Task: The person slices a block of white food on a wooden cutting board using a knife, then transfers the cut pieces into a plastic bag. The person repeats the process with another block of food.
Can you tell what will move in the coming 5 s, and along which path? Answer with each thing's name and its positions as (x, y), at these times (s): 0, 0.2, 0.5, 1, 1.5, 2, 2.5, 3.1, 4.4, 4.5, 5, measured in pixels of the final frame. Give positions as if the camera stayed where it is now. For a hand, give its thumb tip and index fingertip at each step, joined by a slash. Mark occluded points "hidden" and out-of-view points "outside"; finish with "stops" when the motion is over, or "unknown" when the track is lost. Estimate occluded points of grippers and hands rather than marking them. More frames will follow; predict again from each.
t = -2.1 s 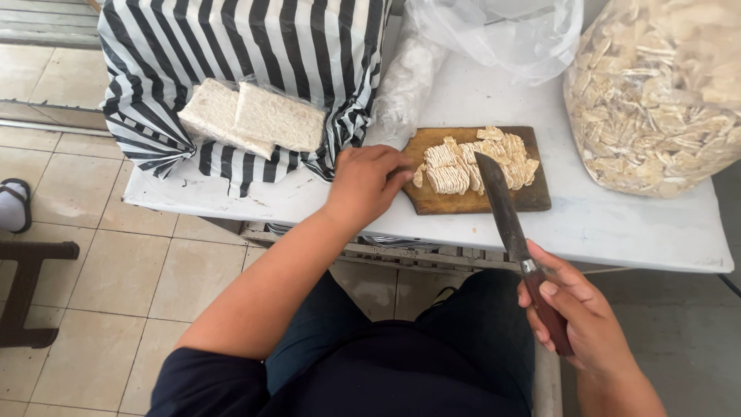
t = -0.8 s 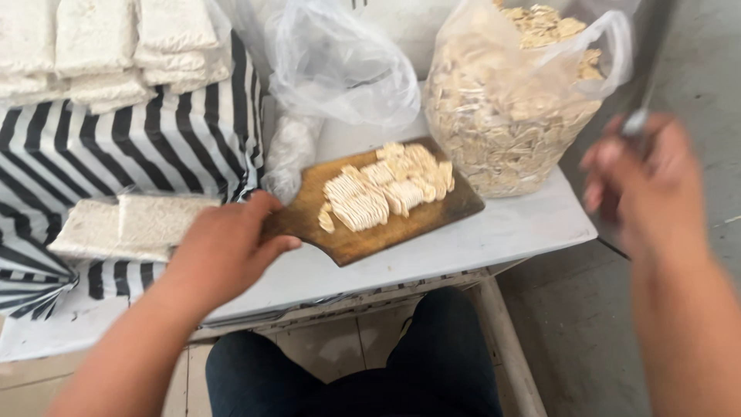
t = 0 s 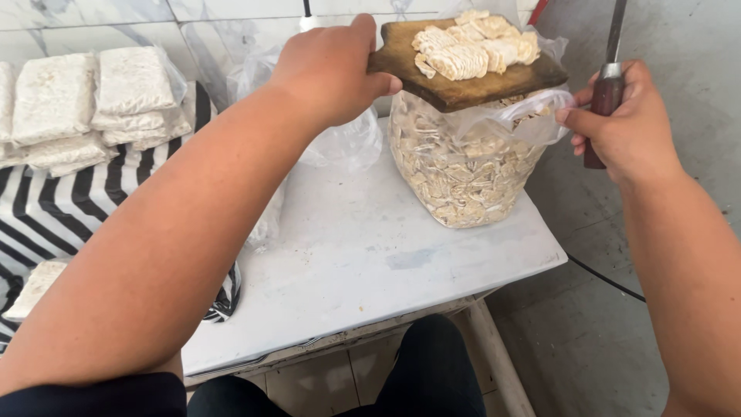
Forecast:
wooden cutting board: (465, 65) (464, 72) (468, 65) (438, 63) (436, 60) (434, 54) (411, 56) (330, 80) (352, 259) stops
knife with wooden handle: (610, 67) (615, 67) (592, 71) (488, 88) (502, 80) (509, 81) (514, 82) (515, 88) (506, 88) (505, 92) (521, 90)
pile of thin tempeh slices: (472, 49) (472, 59) (483, 52) (489, 47) (492, 47) (504, 46) hidden hidden hidden hidden hidden
left hand: (394, 86)/(361, 51) (398, 86)/(371, 50) (408, 75)/(385, 39) (416, 64)/(399, 42) (405, 61)/(387, 36) (397, 58)/(379, 34) (352, 62)/(326, 39) (241, 121)/(206, 92) (296, 307)/(275, 286) (294, 307)/(274, 284) (288, 304)/(271, 278)
right hand: (562, 113)/(598, 80) (569, 116)/(604, 84) (602, 84)/(602, 62) (514, 96)/(497, 81) (525, 84)/(507, 71) (527, 82)/(515, 71) (530, 81)/(523, 73) (521, 89)/(517, 80) (512, 95)/(505, 83) (516, 97)/(505, 84) (531, 94)/(530, 77)

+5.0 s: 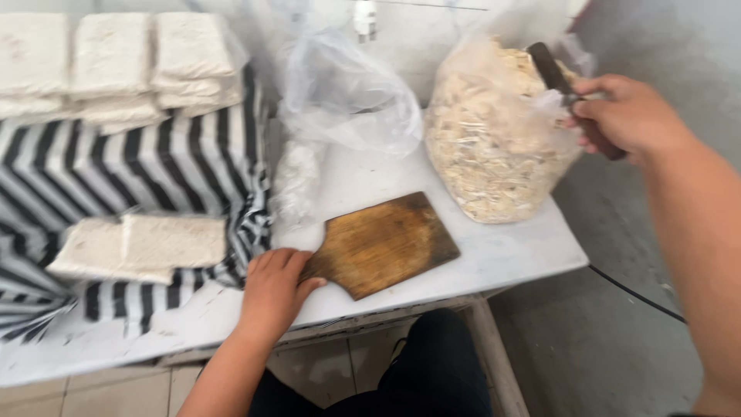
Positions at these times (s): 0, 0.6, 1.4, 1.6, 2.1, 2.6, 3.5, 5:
knife with wooden handle: (572, 100) (477, 172) (427, 230) (434, 232) (445, 249) (434, 227) (408, 267) (395, 256)
white tempeh block: (174, 240) (174, 240) (170, 233) (313, 227) (379, 233) (363, 239) (378, 236) (376, 231)
clear plastic wrapper: (174, 240) (174, 240) (170, 233) (313, 227) (379, 233) (363, 239) (378, 236) (376, 231)
left hand: (323, 282)/(309, 254) (315, 283)/(305, 258) (168, 242)/(136, 229) (285, 230)/(266, 207) (374, 261)/(345, 206) (361, 297)/(326, 226) (386, 281)/(357, 221) (381, 265)/(360, 224)
right hand: (583, 104)/(581, 88) (496, 205)/(491, 180) (444, 253)/(440, 235) (450, 262)/(447, 240) (458, 276)/(455, 248) (445, 259)/(445, 232) (428, 296)/(417, 269) (409, 282)/(399, 257)

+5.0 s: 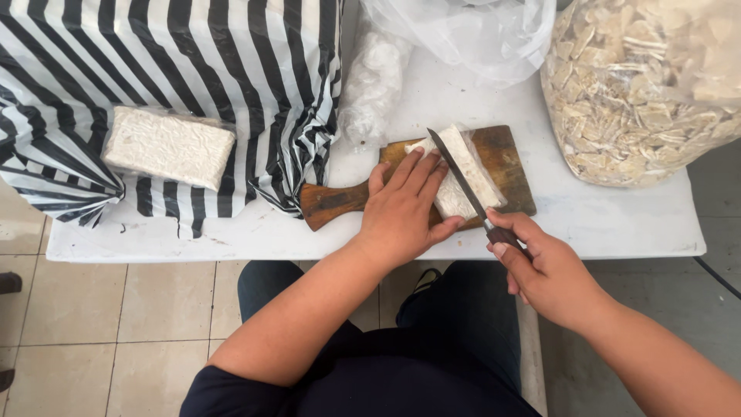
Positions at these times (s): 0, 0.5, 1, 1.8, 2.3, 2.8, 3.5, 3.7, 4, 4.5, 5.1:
knife with wooden handle: (479, 213) (455, 169) (467, 189) (481, 214) (482, 217) (478, 218) (507, 262) (567, 311) (563, 210) (515, 142) (521, 126)
white tempeh block: (456, 175) (451, 171) (452, 175) (455, 179) (456, 177) (455, 177) (458, 177) (461, 180) (471, 180) (479, 165) (488, 167)
clear plastic wrapper: (456, 175) (451, 171) (452, 175) (455, 179) (456, 177) (455, 177) (458, 177) (461, 180) (471, 180) (479, 165) (476, 167)
left hand: (459, 221)/(442, 165) (459, 224)/(442, 165) (460, 223)/(441, 167) (459, 224)/(440, 167) (458, 223)/(438, 168) (457, 222)/(436, 168) (458, 222)/(435, 167) (461, 220)/(435, 166) (467, 204)/(437, 134) (479, 170)/(464, 121) (473, 153)/(468, 132)
right hand: (492, 249)/(483, 214) (471, 202)/(462, 173) (479, 220)/(471, 190) (495, 245)/(485, 212) (495, 254)/(486, 219) (492, 256)/(482, 223) (528, 300)/(513, 262) (593, 340)/(573, 296) (557, 257)/(560, 233) (488, 188)/(505, 168) (484, 178)/(508, 153)

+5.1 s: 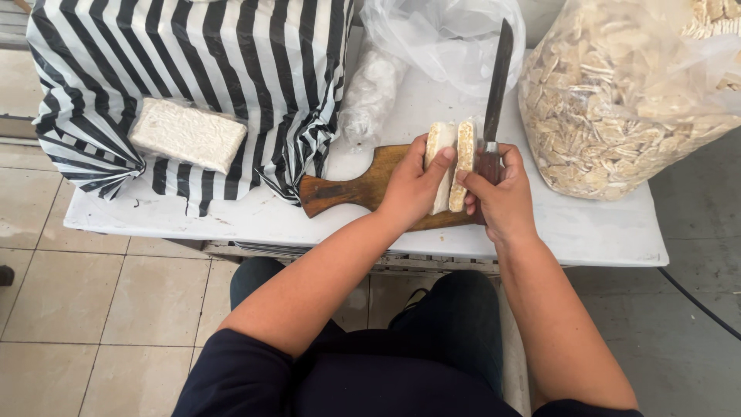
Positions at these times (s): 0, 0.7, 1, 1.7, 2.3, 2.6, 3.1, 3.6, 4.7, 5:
knife with wooden handle: (491, 130) (493, 130) (509, 129) (570, 120) (501, 126) (504, 119) (511, 99) (490, 106) (519, 155) (551, 181)
white tempeh block: (463, 164) (464, 167) (476, 162) (527, 147) (469, 143) (435, 149) (444, 165) (446, 170) (395, 112) (395, 156)
white tempeh half-block strip: (439, 166) (421, 166) (412, 155) (418, 162) hidden hidden hidden hidden (428, 179) (428, 179)
clear plastic wrapper: (453, 164) (448, 163) (455, 158) (489, 152) (464, 158) (439, 175) (439, 193) (447, 193) (448, 185) (474, 216)
left hand: (450, 150)/(448, 135) (416, 133)/(431, 142) (392, 129)/(408, 121) (413, 133)/(400, 125) (474, 163)/(456, 126) (452, 150)/(442, 123) (459, 179)/(450, 147) (456, 183)/(447, 151) (389, 92)/(377, 67) (408, 132)/(399, 107)
right hand: (459, 172)/(481, 153) (462, 173)/(482, 152) (476, 172)/(500, 150) (521, 162)/(556, 139) (466, 166)/(490, 147) (467, 166)/(490, 143) (475, 146)/(500, 118) (466, 155)/(484, 128) (487, 205)/(507, 180) (516, 226)/(535, 202)

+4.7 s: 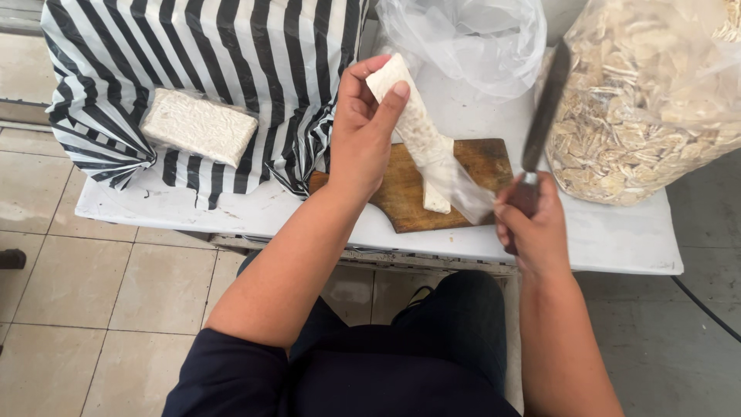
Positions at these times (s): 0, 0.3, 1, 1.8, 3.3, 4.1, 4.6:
knife with wooden handle: (533, 156) (564, 183) (554, 187) (556, 190) (457, 115) (446, 73) (469, 96)
white tempeh block: (408, 110) (406, 154) (418, 159) (410, 152) (427, 167) stops
clear plastic wrapper: (459, 185) (484, 217) (474, 220) (476, 221) (346, 156) (406, 108) hidden
left hand: (402, 90)/(390, 63) (419, 130)/(410, 105) (418, 188)/(422, 148) (416, 181)/(418, 150) (345, 156)/(337, 140) (392, 107)/(390, 90) (401, 134)/(394, 108)
right hand: (498, 207)/(519, 181) (527, 229)/(547, 204) (517, 232)/(536, 209) (517, 234)/(538, 210) (420, 173)/(444, 149) (413, 121)/(435, 96) (456, 139)/(471, 114)

